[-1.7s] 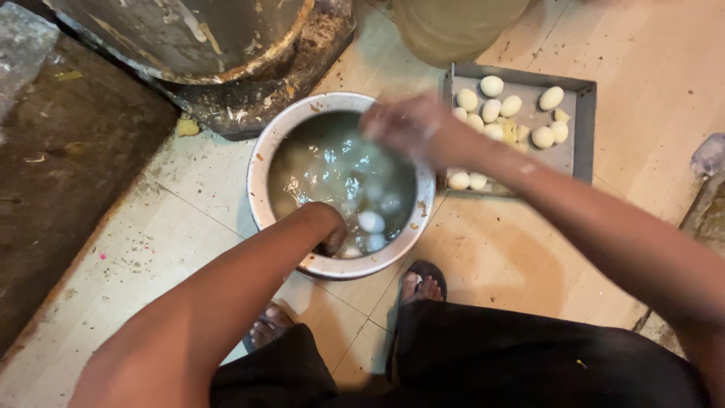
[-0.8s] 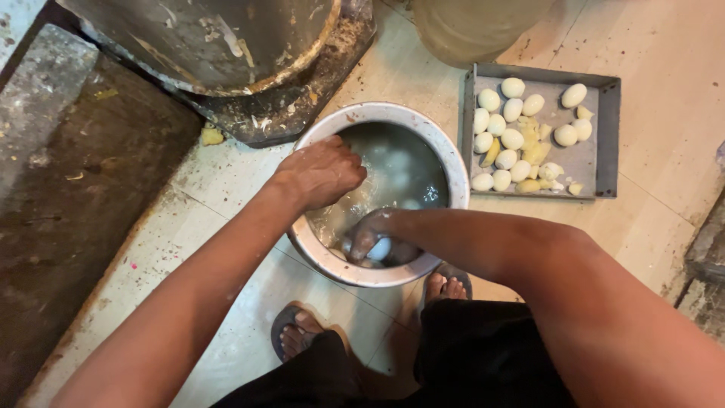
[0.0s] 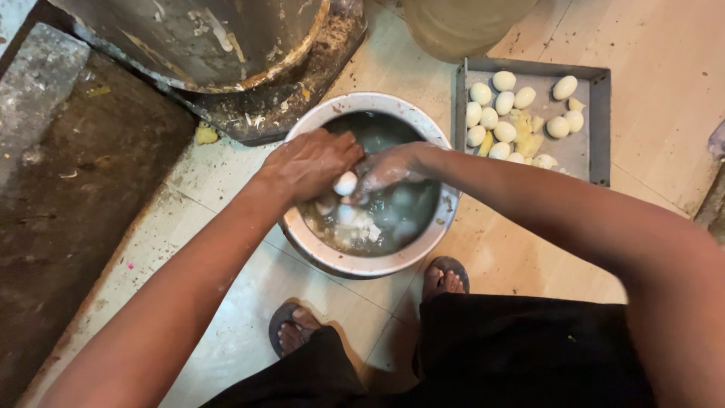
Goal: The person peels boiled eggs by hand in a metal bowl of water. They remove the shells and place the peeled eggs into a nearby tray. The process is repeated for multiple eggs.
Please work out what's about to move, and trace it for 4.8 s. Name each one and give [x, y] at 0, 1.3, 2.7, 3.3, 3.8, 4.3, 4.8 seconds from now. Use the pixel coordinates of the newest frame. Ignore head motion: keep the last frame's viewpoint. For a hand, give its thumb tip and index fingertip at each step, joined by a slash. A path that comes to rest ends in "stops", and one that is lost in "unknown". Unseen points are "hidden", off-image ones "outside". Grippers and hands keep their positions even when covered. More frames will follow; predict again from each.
white boiled egg: [346, 182] [352, 215] [360, 154] [371, 160] [381, 166] [454, 139] [516, 116]
left hand: [336, 172]/[350, 156] [355, 156]/[358, 130] [353, 142]/[360, 140] [343, 182]/[338, 175] [348, 124]/[356, 143] [363, 248]/[361, 243] [358, 155]/[371, 162]
right hand: [348, 207]/[341, 183] [344, 234]/[336, 226] [375, 153]/[367, 141] [378, 186]/[378, 166] [366, 185]/[363, 153] [494, 139]/[493, 116] [359, 200]/[356, 141]

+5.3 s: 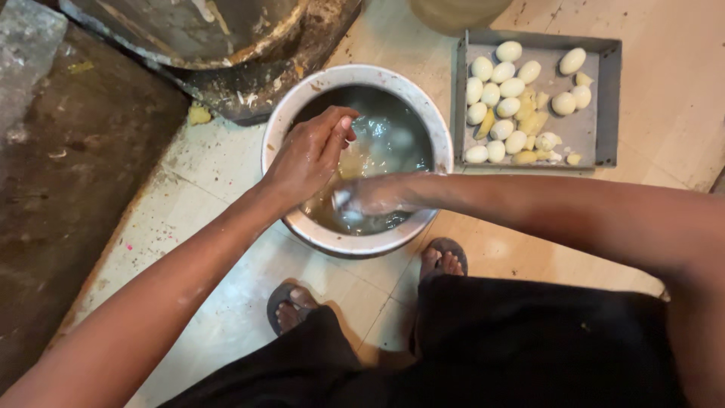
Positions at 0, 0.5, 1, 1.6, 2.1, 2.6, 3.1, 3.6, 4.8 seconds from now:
white boiled egg: [343, 201] [356, 141] [345, 139] [338, 136] [351, 132] [364, 128] [379, 124] [520, 119] [504, 124]
left hand: [344, 126]/[352, 123] [343, 135]/[349, 136] [340, 132]/[339, 122] [351, 120]/[346, 123] [353, 137]/[341, 132] [342, 172]/[335, 162] [350, 124]/[353, 150] [345, 197]/[335, 187] [332, 177]/[332, 165]
right hand: [346, 233]/[336, 233] [351, 169]/[350, 144] [353, 144]/[346, 117] [371, 153]/[362, 116] [383, 156]/[383, 148] [380, 175]/[371, 170] [369, 142]/[365, 110] [492, 101]/[508, 70] [402, 201]/[392, 192]

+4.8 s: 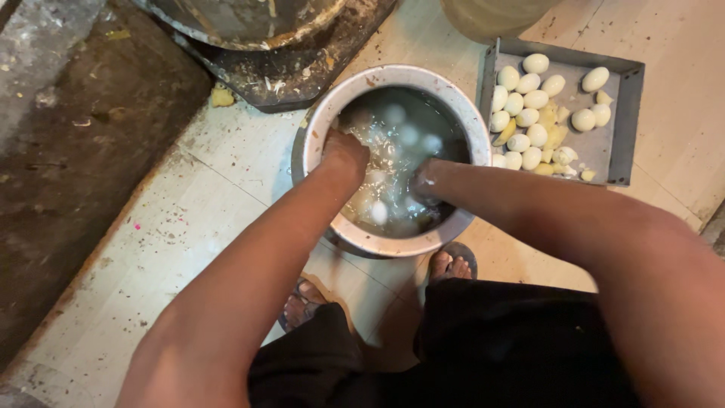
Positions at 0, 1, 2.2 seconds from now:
pale yellow potato piece: hidden [377, 137] [378, 158]
left hand: [351, 168]/[351, 156] [373, 133]/[376, 117] [376, 138]/[385, 113]
right hand: [420, 199]/[409, 189] [402, 145]/[391, 131] [400, 146]/[395, 117]

